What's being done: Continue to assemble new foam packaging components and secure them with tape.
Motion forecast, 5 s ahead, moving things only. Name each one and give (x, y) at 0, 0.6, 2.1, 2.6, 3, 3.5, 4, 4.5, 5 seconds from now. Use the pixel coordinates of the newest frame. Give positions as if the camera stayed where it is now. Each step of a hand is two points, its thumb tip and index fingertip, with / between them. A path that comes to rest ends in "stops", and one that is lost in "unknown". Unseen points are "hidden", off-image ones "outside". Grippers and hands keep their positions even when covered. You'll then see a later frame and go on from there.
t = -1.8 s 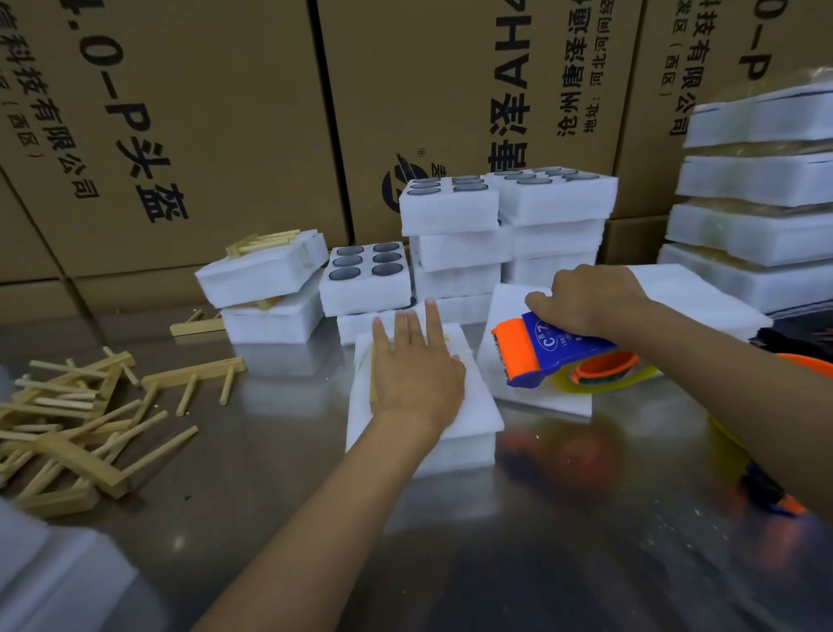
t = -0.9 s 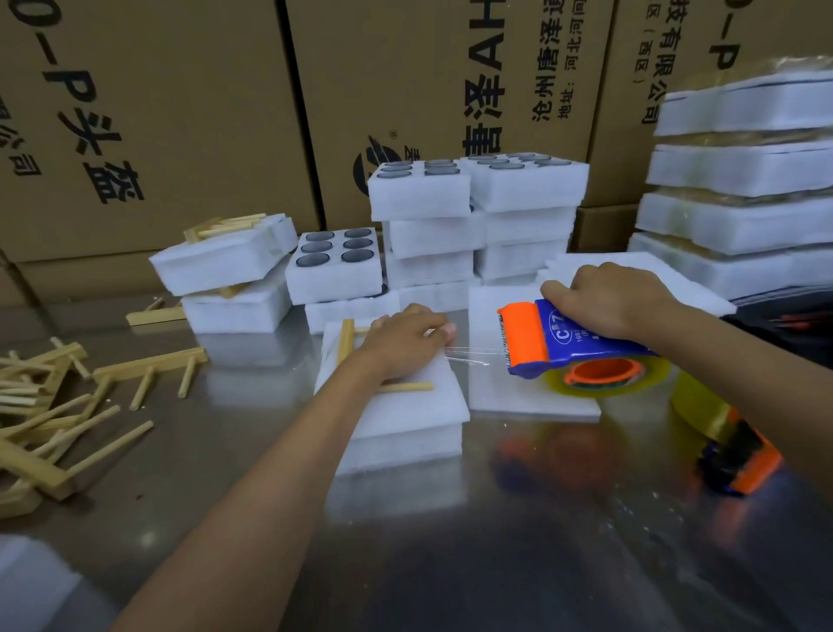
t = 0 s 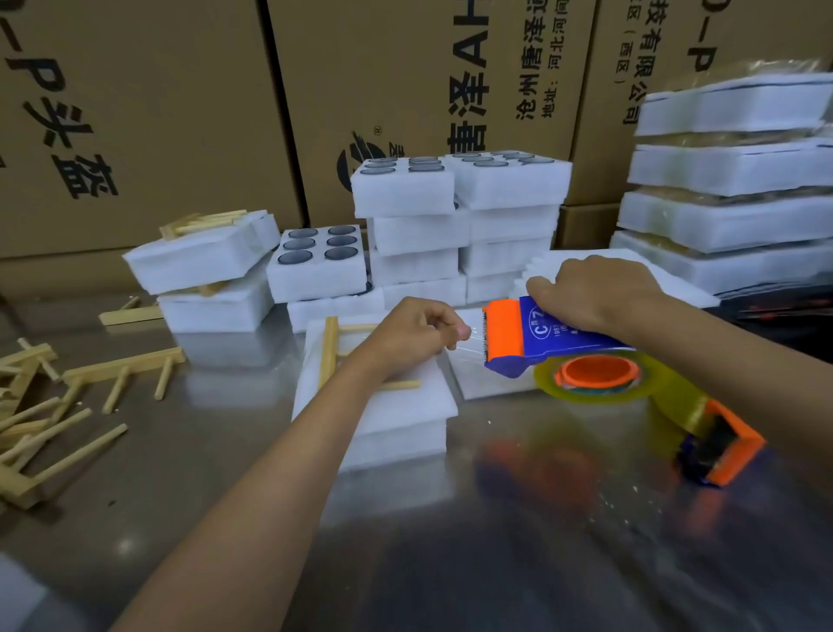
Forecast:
blue and orange tape dispenser: (553, 339) (535, 372) (579, 434) (604, 436) stops
foam package with taped wooden rack: (377, 395) (377, 395) (377, 395) (373, 394) (352, 357) (239, 301) (185, 203) (195, 200) (195, 200)
left hand: (459, 332)/(463, 339) (459, 349)/(470, 353) (429, 295)/(404, 263) (319, 352)/(339, 362) (296, 338)/(287, 312) (181, 362)/(228, 347) (194, 371)/(237, 360) (207, 375)/(242, 362) (215, 381)/(242, 364)
right hand: (534, 271)/(558, 292) (524, 318)/(542, 323) (608, 402)/(614, 390) (410, 362)/(407, 368) (399, 344)/(399, 319) (280, 283)/(282, 268) (201, 163)/(220, 188) (277, 251)/(305, 246) (289, 298)/(283, 262)

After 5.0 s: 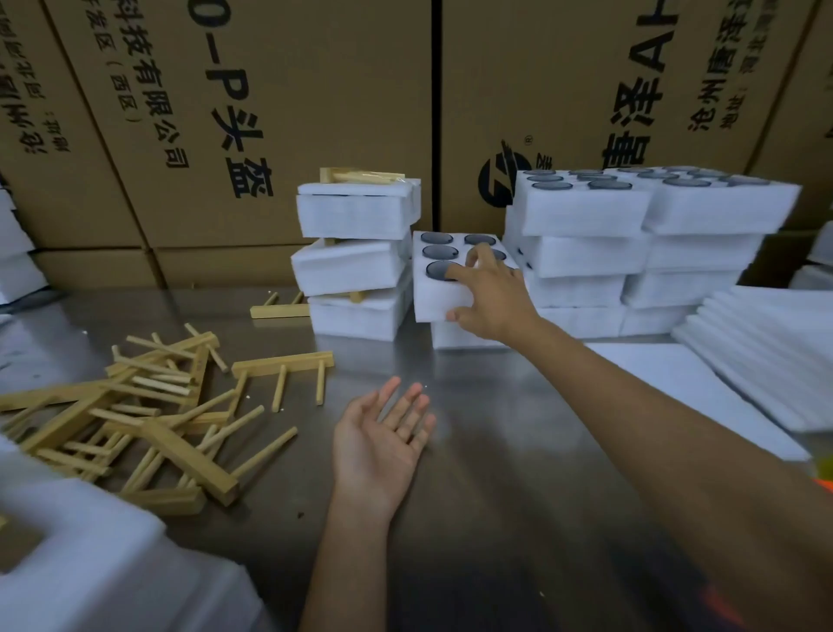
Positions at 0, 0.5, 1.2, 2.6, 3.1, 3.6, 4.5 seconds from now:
foam tray with six cups: (458, 276) (517, 423) (529, 459) stops
thin white foam sheet: (690, 391) (690, 391) (690, 391) (526, 406) (526, 414) stops
three-peg wooden rack: (282, 370) (282, 370) (282, 370) (282, 370) (317, 340) (355, 306) (515, 399)
right hand: (449, 315)/(443, 276) (508, 523)/(487, 463) (583, 426)/(584, 401) (424, 437)/(440, 425) unknown

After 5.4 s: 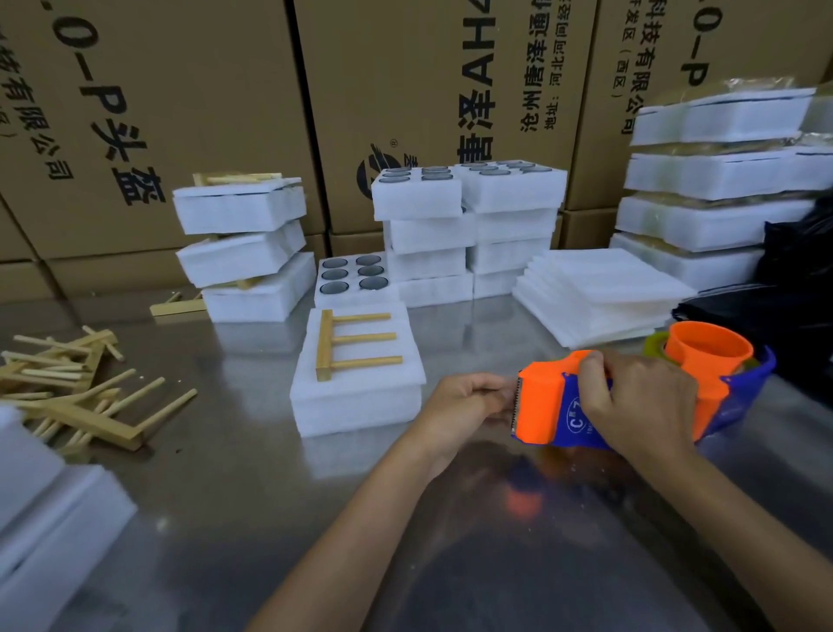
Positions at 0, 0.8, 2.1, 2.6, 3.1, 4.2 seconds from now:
blue and orange tape dispenser: (586, 404) (503, 371) (489, 341) (489, 338) (576, 340) (542, 360)
left hand: (504, 397)/(516, 395) (272, 262)/(287, 262) (298, 365)/(298, 349) (362, 269)/(371, 254) (407, 312)/(401, 295) (469, 308)/(468, 321)
right hand: (601, 357)/(608, 393) (498, 312)/(518, 359) (438, 292)/(467, 304) (445, 287)/(475, 304) (527, 287)/(557, 303) (530, 304)/(546, 327)

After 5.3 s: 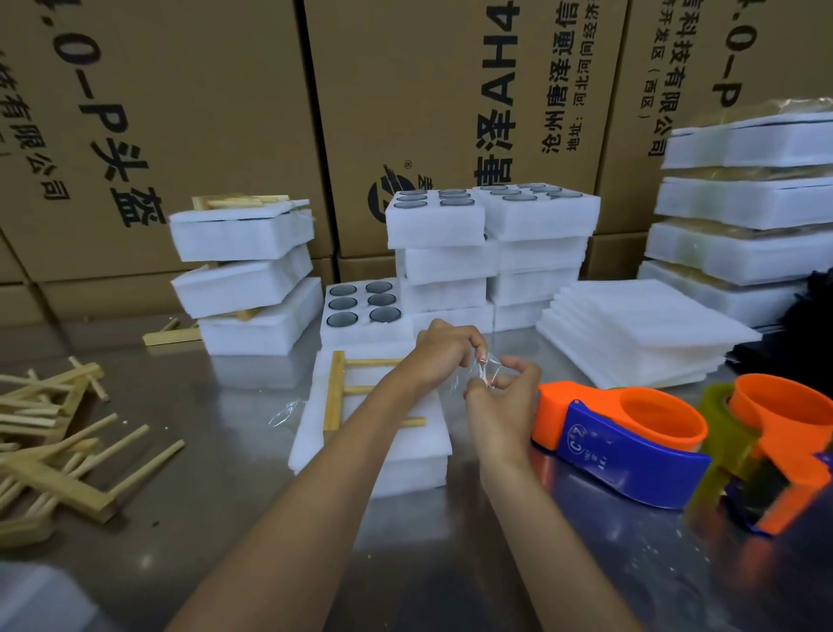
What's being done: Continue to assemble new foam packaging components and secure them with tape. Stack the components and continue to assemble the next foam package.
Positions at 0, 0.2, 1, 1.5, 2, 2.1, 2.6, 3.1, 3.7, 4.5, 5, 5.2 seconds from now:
foam tray with six cups: (377, 440) (377, 440) (371, 444) (366, 399) (346, 417) (340, 418) (286, 395) (209, 384) (213, 393) stops
thin white foam sheet: (371, 404) (371, 404) (368, 403) (363, 368) (343, 383) (338, 385) (285, 352) (209, 353) (216, 361) stops
three-peg wooden rack: (354, 391) (354, 391) (356, 393) (348, 364) (320, 376) (315, 377) (267, 340) (210, 346) (220, 357) stops
foam tray with six cups: (364, 311) (364, 311) (364, 311) (364, 311) (364, 311) (364, 311) (364, 311) (364, 311) (354, 324) (370, 408) (409, 403) (411, 404)
thin white foam sheet: hidden hidden hidden hidden hidden hidden hidden hidden hidden (641, 321) (660, 313) (624, 314)
left hand: (459, 361)/(487, 363) (452, 346)/(468, 363) (312, 383)/(336, 392) (316, 378)/(297, 343) (300, 396)/(327, 377) (295, 398)/(323, 380) (178, 403)/(225, 390) (227, 392)/(170, 395) (236, 413)/(201, 395) (308, 402)/(306, 403) (358, 407)/(345, 402) (360, 409)/(347, 404)
right hand: (478, 386)/(500, 360) (481, 388)/(500, 356) (433, 385)/(423, 386) (415, 382)/(425, 354) (392, 393)/(391, 377) (393, 390)/(391, 379) (334, 354)/(317, 353) (272, 315)/(278, 325) (365, 345)/(374, 325) (396, 430)/(404, 427) (600, 332)/(635, 306) (599, 338)/(605, 314)

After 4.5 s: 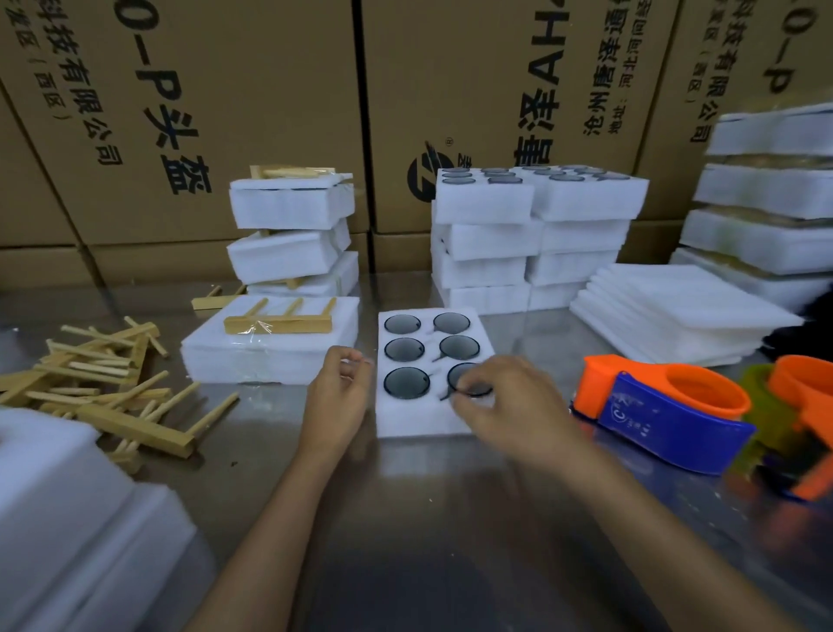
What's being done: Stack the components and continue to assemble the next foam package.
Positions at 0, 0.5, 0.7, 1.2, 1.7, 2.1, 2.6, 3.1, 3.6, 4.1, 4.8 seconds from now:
blue and orange tape dispenser: (664, 410) (664, 410) (664, 410) (664, 410) (664, 410) (664, 410) (664, 410) (659, 411) (653, 419) (597, 421) (554, 410)
foam tray with six cups: (433, 367) (467, 367) (468, 368) (456, 378) (465, 395) stops
thin white foam sheet: (703, 295) (703, 295) (668, 294) (498, 325) (467, 354) stops
three-peg wooden rack: (150, 424) (150, 424) (150, 424) (150, 424) (150, 424) (138, 420) (399, 291) (446, 337) stops
left hand: (365, 364)/(364, 364) (413, 370)/(400, 365) (414, 372)/(401, 367) (387, 362)/(398, 377) (375, 374)/(389, 367) (379, 382)/(389, 367) (382, 379)/(394, 366) (368, 383)/(389, 359) (461, 367)/(477, 352) (556, 419)/(580, 401) (439, 313)/(458, 309)
right hand: (455, 389)/(461, 388) (640, 312)/(675, 289) (640, 317)/(645, 295) (481, 357)/(488, 340) (372, 352)/(388, 351) (156, 454)/(176, 437) (393, 307)/(412, 319) (610, 356)/(630, 359) (730, 379)/(722, 381) (685, 378)/(677, 386) (612, 355)/(630, 415)

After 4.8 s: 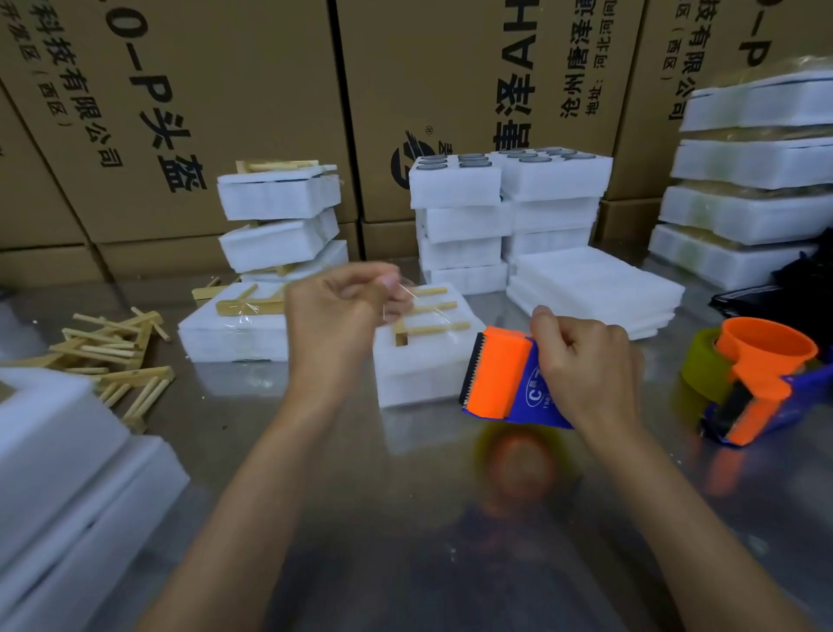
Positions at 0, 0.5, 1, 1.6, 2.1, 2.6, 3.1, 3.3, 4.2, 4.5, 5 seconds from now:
blue and orange tape dispenser: (527, 381) (557, 279) (520, 303) (520, 302) (534, 301) (536, 347) (522, 372) (519, 359) (597, 379) (582, 383) (558, 383)
foam tray with six cups: (426, 365) (426, 365) (426, 365) (426, 365) (445, 355) (380, 408) (366, 423) stops
thin white foam sheet: (427, 332) (427, 332) (427, 332) (427, 332) (442, 325) (380, 367) (363, 389) stops
three-peg wooden rack: (419, 315) (419, 315) (419, 315) (419, 315) (424, 306) (369, 336) (355, 360) (363, 360) stops
left hand: (386, 281)/(399, 276) (309, 284)/(303, 283) (369, 340)/(369, 337) (422, 298)/(406, 318) (433, 319)/(392, 306) (376, 363)/(341, 324) (347, 372)/(336, 323) (336, 354)/(309, 334) (414, 339)/(413, 314) (492, 358)/(490, 376) (491, 339)/(499, 351)
right hand: (546, 315)/(564, 368) (520, 209)/(557, 229) (468, 256)/(495, 250) (474, 253)/(500, 252) (487, 246)/(517, 250) (488, 275)/(525, 288) (481, 304)/(512, 323) (482, 290)/(511, 309) (547, 307)/(586, 324) (536, 311)/(576, 328) (525, 317)/(544, 326)

